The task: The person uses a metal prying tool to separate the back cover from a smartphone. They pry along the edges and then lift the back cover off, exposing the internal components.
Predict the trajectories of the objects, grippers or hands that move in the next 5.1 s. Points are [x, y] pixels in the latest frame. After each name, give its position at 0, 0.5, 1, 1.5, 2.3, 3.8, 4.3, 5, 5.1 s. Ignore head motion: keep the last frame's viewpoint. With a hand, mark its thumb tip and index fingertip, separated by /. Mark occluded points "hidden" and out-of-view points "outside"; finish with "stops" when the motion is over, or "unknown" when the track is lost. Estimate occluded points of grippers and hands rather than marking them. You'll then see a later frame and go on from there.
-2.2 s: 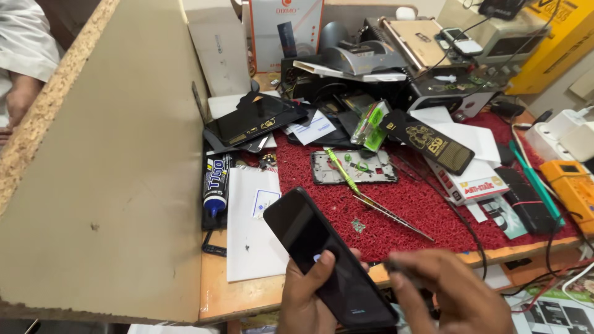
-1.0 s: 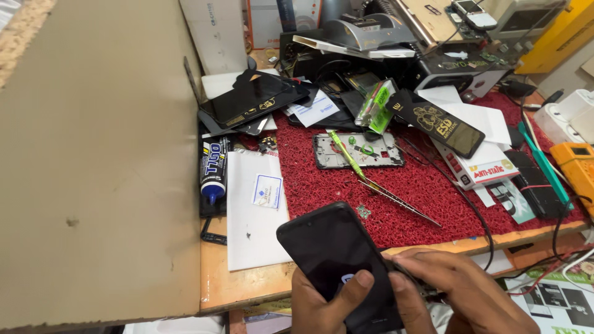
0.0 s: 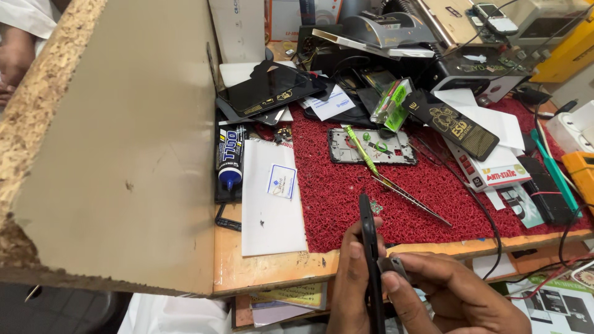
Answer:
black smartphone: [372, 265] [369, 266] [371, 268] [370, 270] [372, 271] [375, 275] [383, 275] [408, 182] [408, 177]
small flat metal prying tool: [392, 267] [392, 280] [394, 282] [391, 286] [396, 299] [401, 304] [401, 301] [436, 180] [435, 166]
left hand: [349, 242]/[376, 224] [350, 253]/[366, 224] [349, 251]/[367, 225] [354, 261]/[360, 224] [362, 274]/[339, 220] [369, 276]/[349, 220] [374, 266]/[363, 222] [409, 152]/[408, 138] [406, 143]/[394, 122]
right hand: [397, 279]/[403, 256] [394, 290]/[397, 268] [401, 294]/[405, 284] [395, 298]/[397, 278] [404, 317]/[412, 309] [410, 307]/[411, 295] [411, 310]/[412, 297] [436, 175]/[439, 171] [429, 167]/[431, 167]

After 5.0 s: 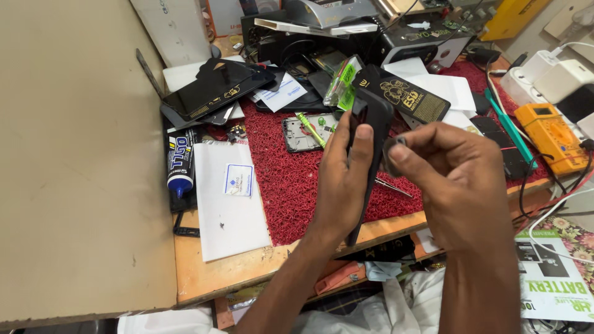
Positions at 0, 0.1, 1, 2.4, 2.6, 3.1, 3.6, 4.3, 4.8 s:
black smartphone: [371, 160] [371, 155] [354, 155] [363, 154] [365, 155] [363, 156] stops
small flat metal prying tool: [393, 153] [391, 140] [369, 157] [374, 169] [375, 172] [370, 177] [367, 181] [363, 188] [358, 195]
left hand: [364, 130]/[367, 115] [360, 121]/[352, 102] [341, 122]/[353, 100] [349, 122]/[367, 108] [349, 121]/[365, 106] [348, 120]/[364, 104] [356, 130]/[366, 100] [355, 129]/[364, 103] [357, 125]/[366, 108]
right hand: [393, 148]/[395, 144] [386, 142]/[388, 141] [370, 158]/[371, 156] [375, 170]/[375, 170] [370, 175]/[372, 172] [366, 180]/[370, 183] [367, 188]/[368, 184] [358, 197]/[362, 196] [358, 203]/[359, 203]

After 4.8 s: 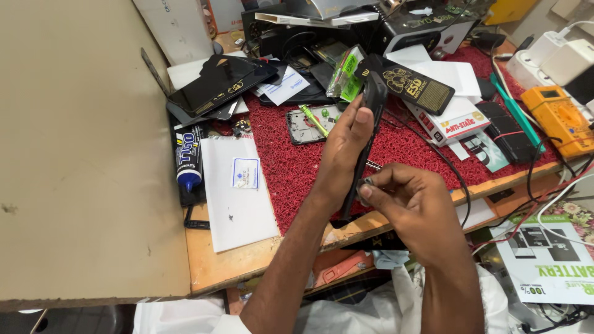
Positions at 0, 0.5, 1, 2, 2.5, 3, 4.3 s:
black smartphone: [365, 147] [366, 145] [371, 140] [363, 139] [362, 136] [361, 128] [342, 127]
small flat metal prying tool: [364, 186] [363, 187] [367, 193] [361, 203] [358, 206] [360, 205] [362, 197]
left hand: [361, 115]/[369, 98] [361, 111]/[375, 92] [380, 117]/[385, 96] [369, 102]/[384, 98] [370, 100]/[385, 108] [372, 97]/[381, 112] [345, 101]/[362, 102]
right hand: [364, 193]/[365, 193] [359, 194]/[368, 198] [366, 201]/[366, 200] [360, 211]/[359, 207] [360, 216]/[359, 216] [359, 211]/[366, 213] [361, 203]/[362, 198]

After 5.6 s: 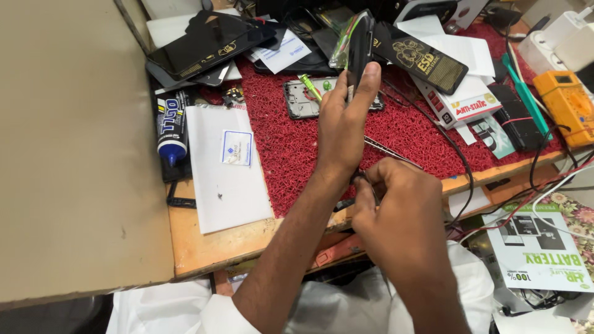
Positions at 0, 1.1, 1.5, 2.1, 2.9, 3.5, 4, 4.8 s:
black smartphone: [358, 93] [335, 108] [336, 108] [333, 106] [332, 110] [332, 136] [331, 140] [326, 147]
small flat metal prying tool: [359, 174] [353, 181] [354, 182] [348, 179] [349, 177] [367, 201] [362, 205] [353, 209]
left hand: [372, 67]/[379, 83] [327, 72]/[335, 84] [329, 72]/[335, 85] [326, 71]/[345, 90] [320, 75]/[339, 90] [291, 91]/[339, 109] [287, 97]/[335, 111] [284, 108]/[333, 126]
right hand: [362, 189]/[369, 189] [357, 186]/[358, 173] [359, 187]/[362, 176] [355, 190]/[356, 179] [354, 188]/[357, 184] [368, 207]/[372, 195] [369, 210]/[373, 198] [356, 216]/[360, 207]

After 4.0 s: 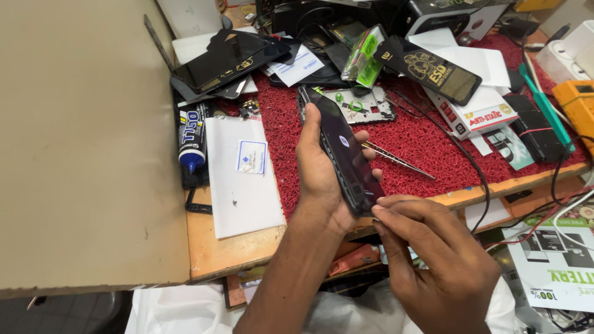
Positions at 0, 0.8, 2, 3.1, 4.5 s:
black smartphone: [343, 150] [338, 158] [337, 159] [338, 162] [348, 201]
small flat metal prying tool: [373, 215] [364, 219] [360, 217] hidden [413, 240]
left hand: [301, 109]/[348, 122] [298, 119]/[345, 137] [301, 121]/[351, 146] [305, 126]/[354, 149] [317, 200]/[372, 165]
right hand: [381, 220]/[385, 208] [368, 226]/[372, 217] [373, 227]/[369, 212] [378, 242]/[371, 222] [427, 233]/[416, 222]

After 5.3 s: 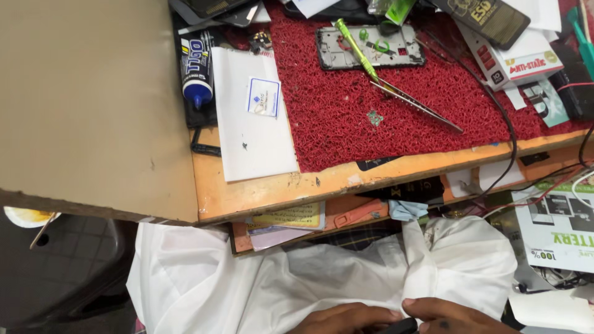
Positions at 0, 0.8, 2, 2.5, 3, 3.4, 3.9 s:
black smartphone: [397, 328] outside [373, 333] outside outside [329, 283] [352, 129]
small flat metal prying tool: hidden hidden hidden hidden outside [466, 275] [379, 98]
left hand: outside/[389, 315] outside/[382, 319] outside/[379, 318] outside/[376, 322] outside/[374, 319] [281, 270]/[345, 240] [281, 96]/[359, 82]
right hand: outside/[417, 308] outside/[413, 323] outside/[401, 317] outside/[390, 324] outside/[381, 320] [459, 284]/[453, 261] [386, 114]/[387, 94]

